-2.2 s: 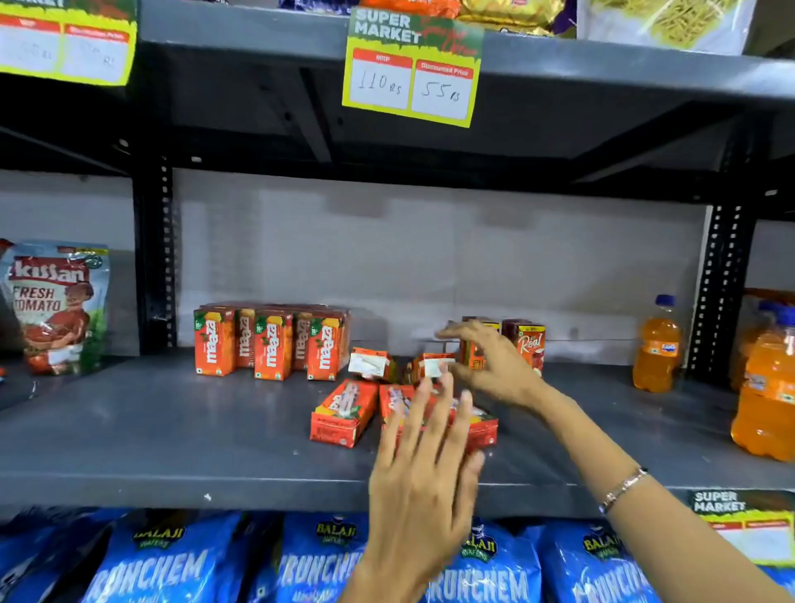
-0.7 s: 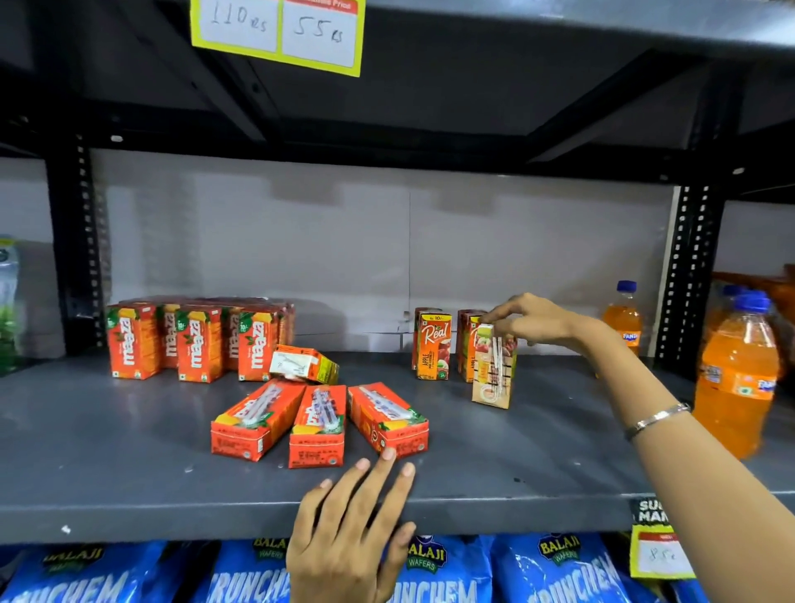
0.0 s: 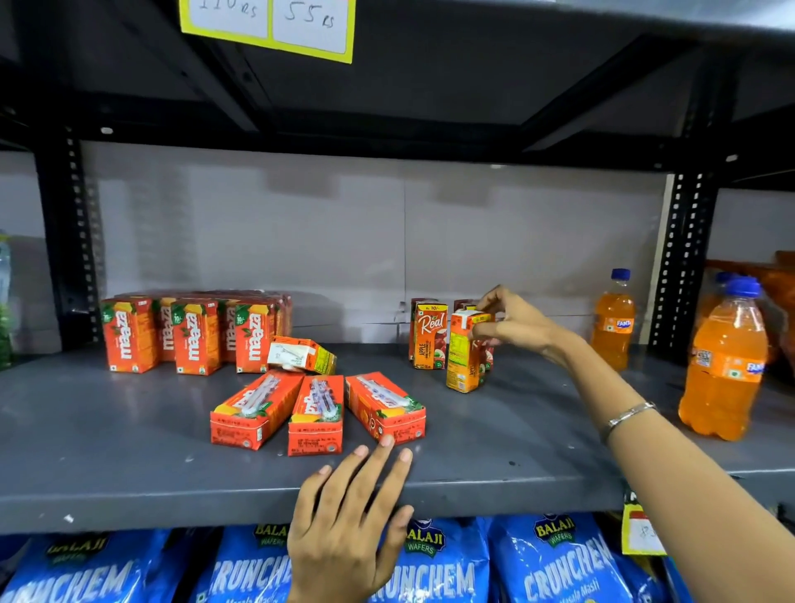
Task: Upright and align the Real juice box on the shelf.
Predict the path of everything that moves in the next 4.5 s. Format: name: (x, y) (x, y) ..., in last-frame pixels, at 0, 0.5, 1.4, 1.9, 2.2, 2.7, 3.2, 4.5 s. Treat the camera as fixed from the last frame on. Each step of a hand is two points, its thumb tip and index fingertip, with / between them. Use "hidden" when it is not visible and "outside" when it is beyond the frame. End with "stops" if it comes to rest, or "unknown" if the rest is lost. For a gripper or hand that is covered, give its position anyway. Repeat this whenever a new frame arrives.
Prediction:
orange Real juice box: (468, 352) (495, 352) stops
orange Real juice box: (301, 356) (301, 356) (301, 356) (298, 351) (380, 340) (432, 347) (439, 350) (441, 352)
right hand: (466, 337)/(477, 312) (482, 329)/(498, 310) (460, 306)/(491, 265) (284, 367)/(282, 330) (373, 311)/(369, 296) (429, 318)/(416, 308) (445, 319)/(423, 310) (428, 331)/(434, 306)

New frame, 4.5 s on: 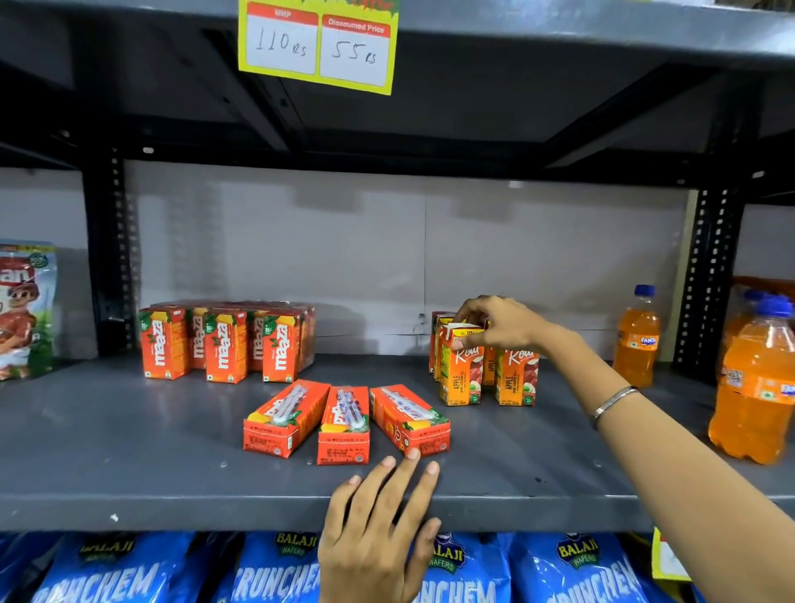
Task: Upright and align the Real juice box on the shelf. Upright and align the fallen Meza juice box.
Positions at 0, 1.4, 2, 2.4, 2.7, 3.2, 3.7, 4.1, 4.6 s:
red-orange Maaza juice box: (286, 416) (288, 416) (210, 382) (110, 362) (114, 361) (119, 361) stops
left hand: (434, 509)/(433, 456) (264, 512)/(249, 450) outside outside outside/(3, 433) outside/(4, 434) outside/(2, 435) outside/(2, 434) outside
right hand: (451, 344)/(456, 320) (290, 394)/(309, 374) (211, 376)/(214, 337) (105, 361)/(109, 324) (126, 332)/(103, 311) (104, 339)/(109, 314) (86, 344)/(97, 328) (88, 351)/(102, 326) (178, 351)/(187, 319)

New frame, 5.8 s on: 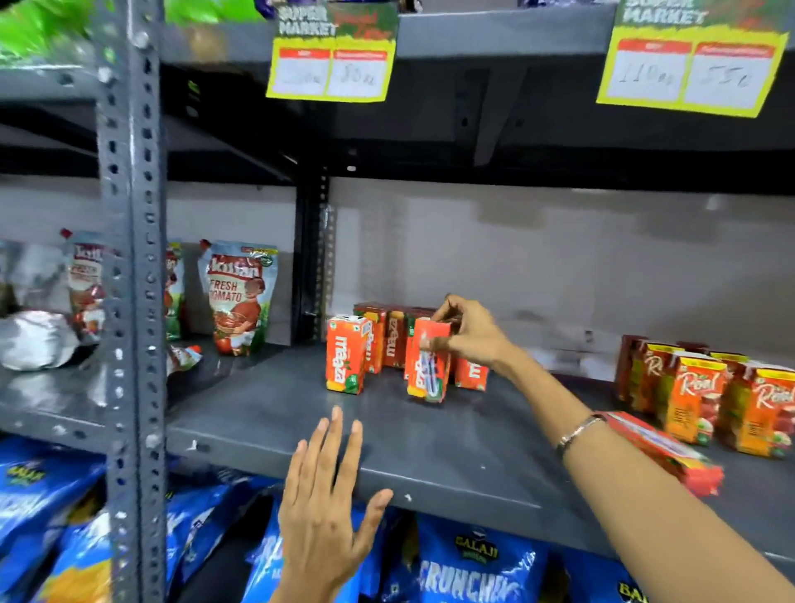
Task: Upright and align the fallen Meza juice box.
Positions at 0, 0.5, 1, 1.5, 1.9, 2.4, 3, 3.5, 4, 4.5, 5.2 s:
red-orange Maaza juice box: (430, 361) (406, 361) stops
red-orange Maaza juice box: (661, 450) (661, 450) (661, 450) (661, 450) (661, 450) (661, 450) (660, 453) (528, 367) (467, 366) stops
left hand: (383, 474)/(353, 414) (380, 475)/(352, 419) (378, 476)/(352, 420) (378, 476)/(351, 414) (378, 476)/(352, 416) (395, 482)/(377, 426) (476, 495)/(456, 431) (436, 488)/(418, 427) (434, 490)/(420, 437) stops
right hand: (421, 348)/(437, 326) (414, 334)/(405, 312) (413, 341)/(394, 320) (395, 349)/(399, 329) (399, 357)/(399, 328) (467, 360)/(463, 328) (627, 435)/(620, 419) (510, 362)/(511, 326) (465, 342)/(463, 325) (469, 349)/(458, 330) (456, 370)/(457, 332)

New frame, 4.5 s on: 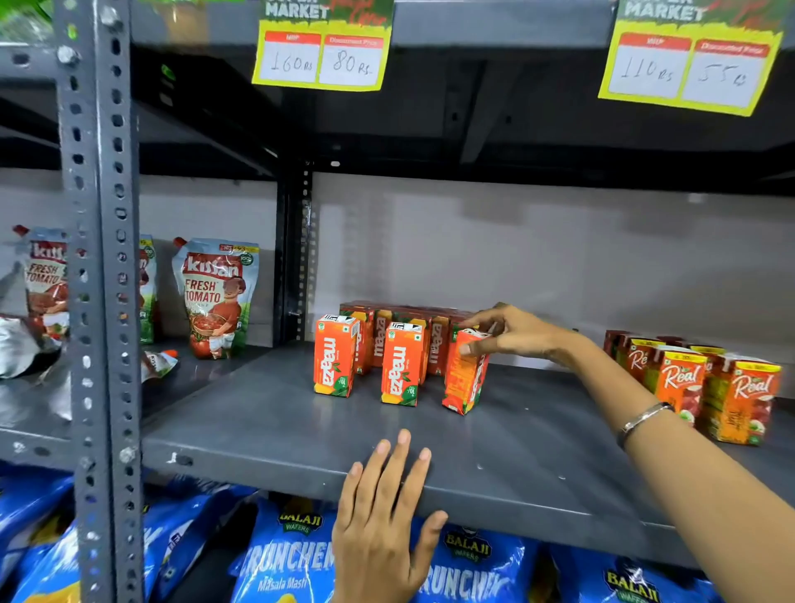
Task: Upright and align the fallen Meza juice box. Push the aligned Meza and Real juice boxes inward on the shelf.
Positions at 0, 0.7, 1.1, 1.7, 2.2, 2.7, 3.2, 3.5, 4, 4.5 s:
orange Real juice box: (742, 400) (742, 400) (742, 400) (742, 400) (742, 400) (742, 400) (742, 400) (742, 400) (752, 400) (720, 398)
red-orange Maaza juice box: (335, 356) (335, 356) (335, 356) (365, 358) (362, 372) (360, 379) stops
red-orange Maaza juice box: (402, 363) (402, 363) (402, 363) (401, 363) (404, 378) stops
red-orange Maaza juice box: (466, 370) (464, 369) (464, 369) (439, 366) (447, 383) stops
left hand: (436, 494)/(419, 442) (436, 496)/(420, 443) (323, 353)/(270, 300) (368, 370)/(367, 326) (365, 384)/(365, 340) (363, 391)/(365, 344) (366, 398)/(347, 325) (350, 373)/(313, 303) (673, 385)/(644, 324) (691, 408)/(657, 359)
right hand: (464, 349)/(452, 329) (451, 370)/(451, 332) (468, 405)/(469, 369) (427, 390)/(438, 367) (433, 409)/(445, 384) (433, 411)/(447, 388) (430, 420)/(452, 384) (447, 421)/(476, 375) (773, 393)/(789, 374) (736, 416)/(730, 390)

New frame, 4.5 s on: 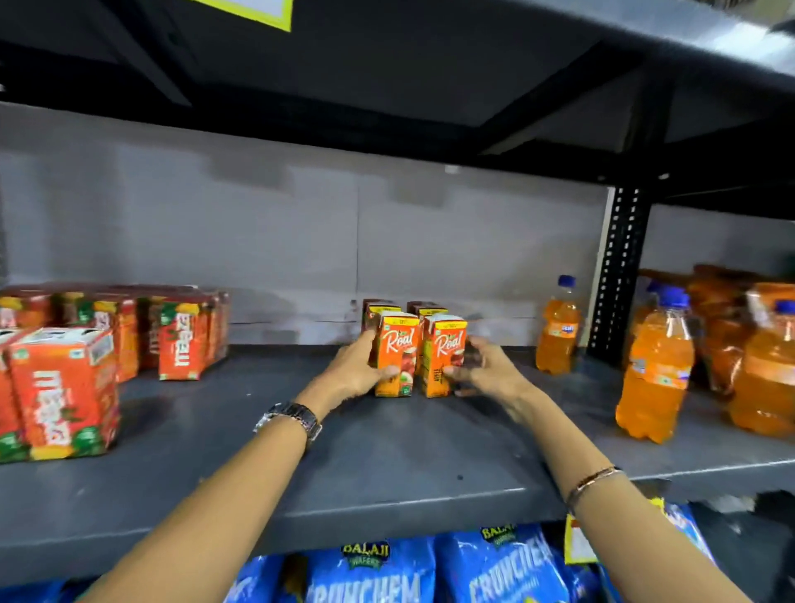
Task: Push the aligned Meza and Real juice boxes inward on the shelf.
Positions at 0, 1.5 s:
orange Real juice box: (443, 356) (475, 393)
orange Real juice box: (396, 354) (420, 398)
left hand: (403, 370)/(387, 325) (425, 422)/(395, 343)
right hand: (442, 371)/(445, 347) (471, 422)/(477, 378)

